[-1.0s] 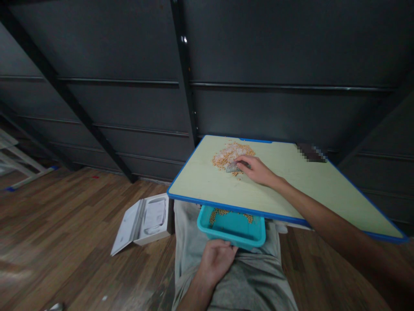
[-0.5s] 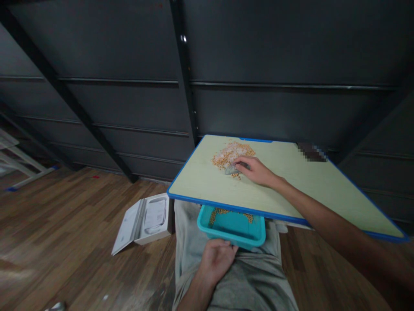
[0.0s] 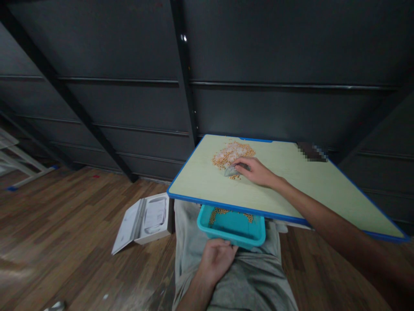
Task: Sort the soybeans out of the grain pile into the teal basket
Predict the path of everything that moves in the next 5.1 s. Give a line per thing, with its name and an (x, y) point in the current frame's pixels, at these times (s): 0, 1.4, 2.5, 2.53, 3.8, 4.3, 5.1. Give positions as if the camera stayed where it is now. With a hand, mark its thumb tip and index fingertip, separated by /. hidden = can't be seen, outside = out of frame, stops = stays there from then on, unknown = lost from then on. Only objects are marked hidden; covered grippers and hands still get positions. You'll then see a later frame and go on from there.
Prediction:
teal plastic basket: (232, 225) (241, 229) (223, 223) (222, 222) (229, 225) stops
clear plastic protractor: (232, 171) (235, 196) (230, 184) (229, 183) (235, 161) (236, 159) (234, 162)
left hand: (228, 246)/(228, 221) (236, 251)/(232, 235) (220, 243)/(220, 225) (218, 242)/(218, 225) (228, 247)/(227, 219) stops
right hand: (237, 168)/(231, 167) (235, 198)/(235, 195) (231, 185)/(227, 182) (229, 183)/(226, 179) (239, 157)/(235, 158) (239, 156)/(236, 157) (236, 160)/(232, 160)

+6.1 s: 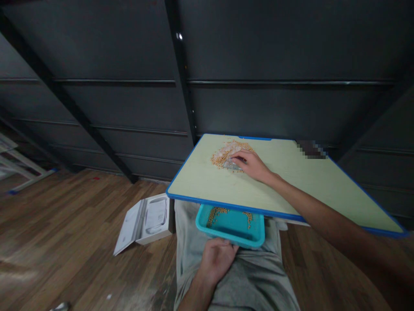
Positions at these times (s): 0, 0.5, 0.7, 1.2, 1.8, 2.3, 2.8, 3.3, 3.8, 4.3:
teal plastic basket: (230, 225) (231, 225) (231, 224) (231, 225) (233, 226) (234, 226) (233, 226) (225, 223) (213, 224) (197, 222)
clear plastic protractor: (231, 163) (230, 166) (229, 167) (228, 171) (231, 174) (234, 192) (235, 192) (230, 181) (228, 173) (210, 175)
left hand: (228, 246)/(228, 217) (229, 246)/(229, 217) (228, 246)/(229, 217) (228, 246)/(228, 218) (231, 248)/(227, 229) (231, 248)/(225, 235) (231, 248)/(227, 230) (224, 245)/(223, 224) (210, 246)/(212, 219) (192, 242)/(194, 214)
right hand: (234, 160)/(229, 160) (232, 163)/(228, 163) (231, 163)/(228, 163) (230, 166)/(225, 166) (233, 169)/(229, 169) (231, 188)/(231, 187) (232, 189)/(232, 188) (230, 179)/(231, 178) (228, 169)/(229, 169) (209, 171)/(209, 172)

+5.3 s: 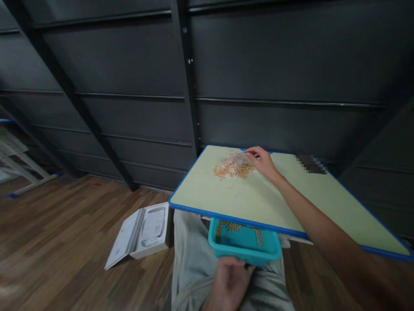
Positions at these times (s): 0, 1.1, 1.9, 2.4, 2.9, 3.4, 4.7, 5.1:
teal plastic basket: (244, 241) (236, 242) stops
clear plastic protractor: (243, 158) (247, 164) (244, 167) (244, 168) (241, 170) (241, 173) (238, 176) (238, 177)
left hand: (239, 267)/(236, 255) (225, 246)/(227, 236) (224, 243)/(230, 233) stops
right hand: (248, 154)/(245, 153) (253, 161)/(247, 161) (251, 164)/(245, 164) (249, 166)/(244, 166) (246, 168)/(241, 168) (244, 169)/(239, 170) (242, 171)/(237, 171) (241, 173)/(236, 172)

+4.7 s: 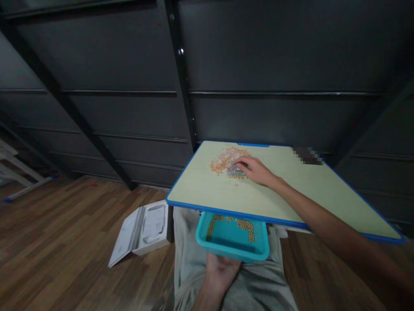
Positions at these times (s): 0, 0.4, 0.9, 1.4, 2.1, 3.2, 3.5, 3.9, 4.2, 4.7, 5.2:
teal plastic basket: (232, 236) (232, 236) (232, 235) (231, 236) (231, 236) (234, 236) (236, 236) (236, 236) (239, 236) stops
clear plastic protractor: (235, 170) (234, 171) (233, 173) (232, 175) (231, 177) (231, 182) (231, 184) (232, 187) (234, 191) (239, 174) (243, 178)
right hand: (238, 165)/(233, 165) (237, 167)/(232, 167) (236, 168)/(231, 168) (236, 169)/(230, 170) (234, 172)/(229, 173) (234, 177)/(228, 178) (233, 179)/(228, 180) (233, 182)/(229, 184) (233, 185)/(230, 187) (238, 168)/(235, 169) (241, 174)/(240, 175)

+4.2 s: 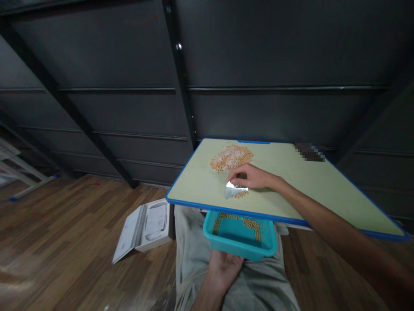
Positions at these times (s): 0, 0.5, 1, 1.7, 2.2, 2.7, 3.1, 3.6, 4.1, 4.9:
teal plastic basket: (239, 233) (242, 234) (242, 233) (243, 235) (243, 235) (252, 236) (250, 240) (233, 234) stops
clear plastic protractor: (235, 189) (239, 172) (244, 176) (237, 202) (237, 201) (255, 203) (246, 195) (241, 164) (264, 148) (255, 159)
left hand: (227, 231)/(232, 220) (227, 231)/(234, 221) (228, 231)/(235, 222) (227, 231)/(234, 222) (228, 231)/(234, 222) (236, 234)/(245, 228) (232, 233)/(241, 225) (221, 232)/(229, 222) stops
right hand: (233, 183)/(230, 185) (239, 166)/(236, 167) (242, 172)/(240, 173) (236, 196)/(233, 195) (236, 195)/(233, 194) (253, 198)/(254, 195) (245, 191)/(242, 190) (243, 159)/(241, 159) (269, 148)/(267, 143) (256, 156)/(255, 152)

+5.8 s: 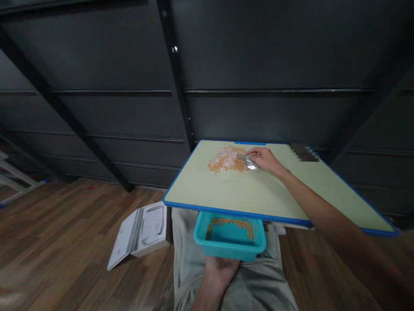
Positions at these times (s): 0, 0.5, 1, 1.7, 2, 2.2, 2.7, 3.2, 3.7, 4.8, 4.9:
clear plastic protractor: (250, 163) (245, 162) (237, 162) (233, 165) stops
right hand: (250, 158)/(246, 156) (248, 158)/(243, 157) (241, 159)/(237, 155) (238, 164)/(232, 162) (238, 163)/(232, 160) (238, 163)/(232, 161) (237, 164)/(230, 163) stops

